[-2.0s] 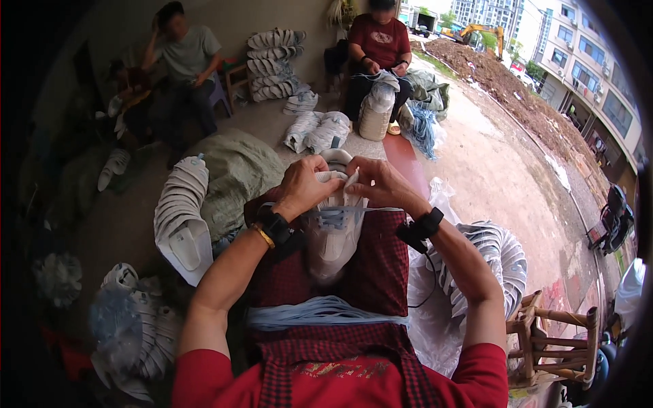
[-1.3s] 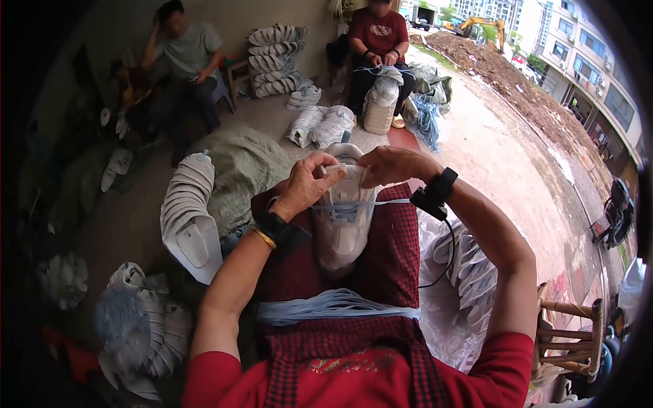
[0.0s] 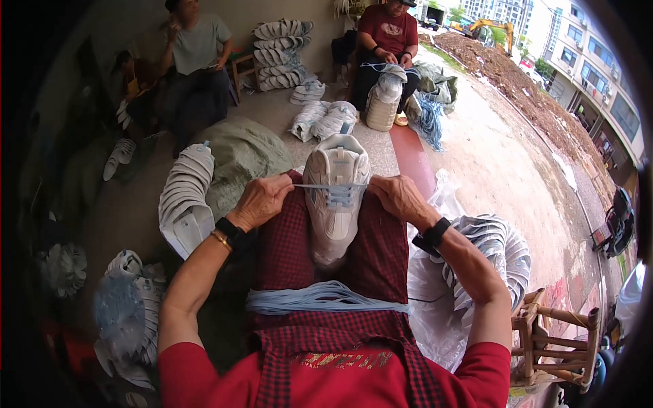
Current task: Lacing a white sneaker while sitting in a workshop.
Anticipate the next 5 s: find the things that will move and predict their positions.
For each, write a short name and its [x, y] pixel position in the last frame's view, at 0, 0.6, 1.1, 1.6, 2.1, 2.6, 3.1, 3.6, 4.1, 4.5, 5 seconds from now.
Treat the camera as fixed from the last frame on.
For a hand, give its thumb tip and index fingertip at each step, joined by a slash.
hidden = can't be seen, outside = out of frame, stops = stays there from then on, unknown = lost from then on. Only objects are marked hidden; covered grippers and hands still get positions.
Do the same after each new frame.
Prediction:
light blue shoelace: [337, 191] [337, 192] [364, 204] [354, 216] [339, 198] [337, 197] [342, 197] [336, 200] [335, 200] [337, 207] [340, 206]
left hand: [293, 190]/[290, 191] [233, 176]/[238, 169] [62, 187]/[63, 178] [64, 198]/[61, 186] [305, 174]/[307, 172] [311, 185]/[310, 182] [319, 185]/[315, 181] [320, 184]/[338, 175] [318, 187]/[317, 187] [318, 192]/[318, 190] [334, 186]/[329, 187]
right hand: [371, 192]/[376, 193] [426, 189]/[428, 187] [571, 203]/[572, 204] [555, 212]/[555, 204] [371, 188]/[372, 188] [359, 189]/[361, 189] [359, 187]/[364, 186] [361, 188]/[350, 175] [359, 197]/[356, 190] [354, 192]/[348, 192] [357, 165]/[354, 171]

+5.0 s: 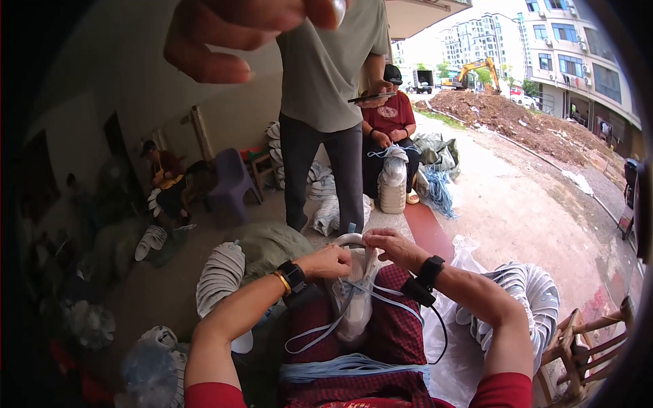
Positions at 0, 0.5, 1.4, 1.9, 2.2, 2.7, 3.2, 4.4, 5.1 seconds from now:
light blue shoelace: [355, 287] [354, 289] [354, 286] [353, 284] [351, 285] [350, 286] [335, 287] [349, 277] [349, 281]
left hand: [348, 270]/[344, 272] [350, 263]/[357, 266] [344, 258]/[352, 256] [356, 265]/[354, 264] [341, 260]/[338, 260] [352, 251]/[351, 254] [247, 33]/[258, 27] [146, 256]/[150, 253] [328, 274]/[321, 275]
right hand: [364, 250]/[363, 256] [361, 253]/[357, 258] [357, 253]/[351, 257] [357, 250]/[349, 251] [354, 258]/[348, 251] [352, 256]/[350, 256] [355, 251]/[350, 245] [424, 221]/[419, 230] [366, 264]/[378, 269]

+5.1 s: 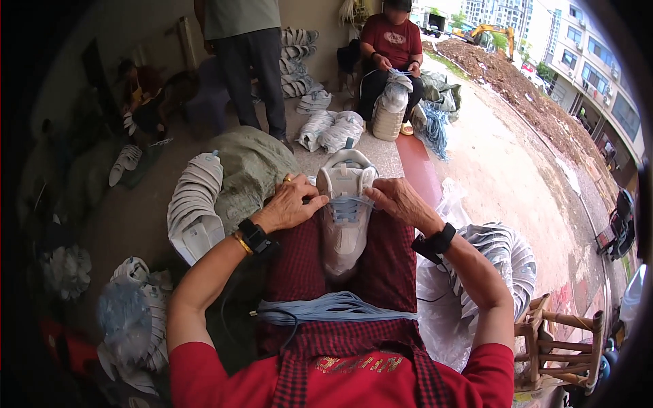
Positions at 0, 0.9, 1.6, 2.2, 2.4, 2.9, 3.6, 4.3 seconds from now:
left hand: [322, 196]/[312, 196] [327, 185]/[322, 195] [324, 189]/[318, 197] [322, 188]/[315, 195] [327, 192]/[323, 200] [320, 199]/[312, 188] [326, 198]/[329, 183] [318, 188]/[309, 188]
right hand: [368, 189]/[378, 197] [452, 175]/[467, 198] [367, 192]/[376, 199] [367, 186]/[375, 199] [372, 195]/[377, 206] [360, 191]/[366, 197] [367, 203]/[375, 203] [364, 192]/[368, 201]

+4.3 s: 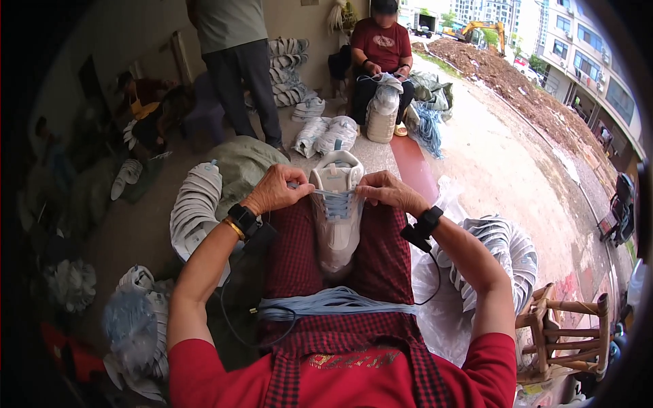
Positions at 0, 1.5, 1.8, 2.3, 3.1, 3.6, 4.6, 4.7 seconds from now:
left hand: [311, 189]/[303, 190] [346, 169]/[343, 175] [328, 174]/[326, 178] [309, 197]/[305, 201] [314, 192]/[307, 194] [294, 178]/[289, 193] [340, 231]/[353, 228] [336, 252]/[356, 248]
right hand: [355, 190]/[360, 200] [353, 199]/[348, 189] [344, 204]/[340, 198] [369, 226]/[368, 217] [406, 322]/[390, 293] [353, 192]/[348, 196] [563, 191]/[559, 184] [549, 192]/[544, 185]

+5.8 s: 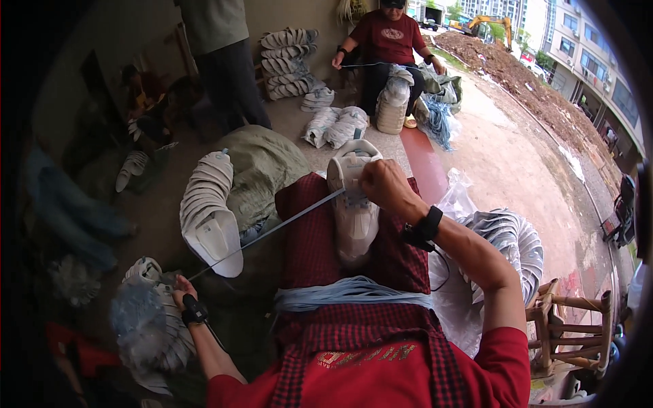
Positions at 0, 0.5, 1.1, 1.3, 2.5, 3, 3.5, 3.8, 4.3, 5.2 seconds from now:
left hand: [173, 282]/[173, 276] [176, 271]/[178, 267] [168, 259]/[173, 252] [190, 242]/[199, 235] [339, 193]/[340, 188] [336, 186]/[335, 184] [342, 188]/[341, 179] [345, 183]/[345, 172] [346, 185]/[344, 170] [335, 185]/[327, 185]
right hand: [368, 181]/[366, 180] [355, 180]/[357, 179] [268, 119]/[276, 132] [81, 96]/[79, 68] [361, 185]/[359, 171] [362, 186]/[360, 171] [362, 187]/[359, 171] [364, 186]/[361, 170] [357, 178]/[359, 172] [425, 183]/[425, 181]

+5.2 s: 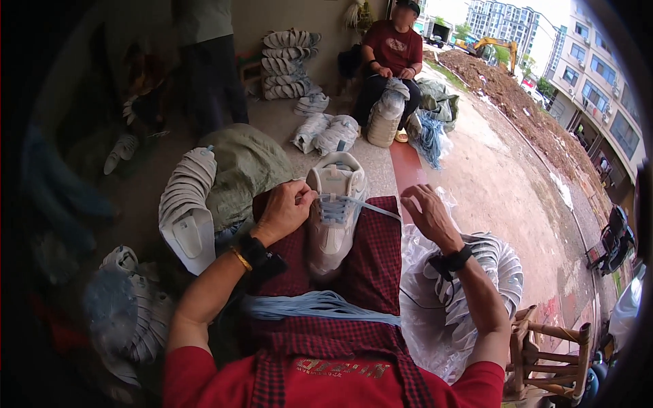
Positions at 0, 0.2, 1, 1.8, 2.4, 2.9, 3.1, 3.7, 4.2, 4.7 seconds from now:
light blue shoelace: [335, 205] [337, 205] [336, 201] [352, 208] [344, 207] [334, 207] stops
left hand: [315, 195]/[307, 193] [308, 195]/[301, 201] [304, 198]/[307, 190] [75, 198]/[76, 188] [238, 119]/[242, 110] [306, 190]/[307, 185] [305, 193]/[306, 188] [313, 196]/[311, 192] [310, 195]/[323, 182] [310, 190]/[318, 192]
right hand: [408, 202]/[409, 199] [357, 195]/[364, 202] [369, 202]/[370, 193] [553, 220]/[553, 220] [401, 183]/[400, 180] [360, 198]/[363, 198] [359, 198]/[363, 198] [356, 195]/[359, 194] [354, 202]/[352, 183] [351, 198]/[349, 191]

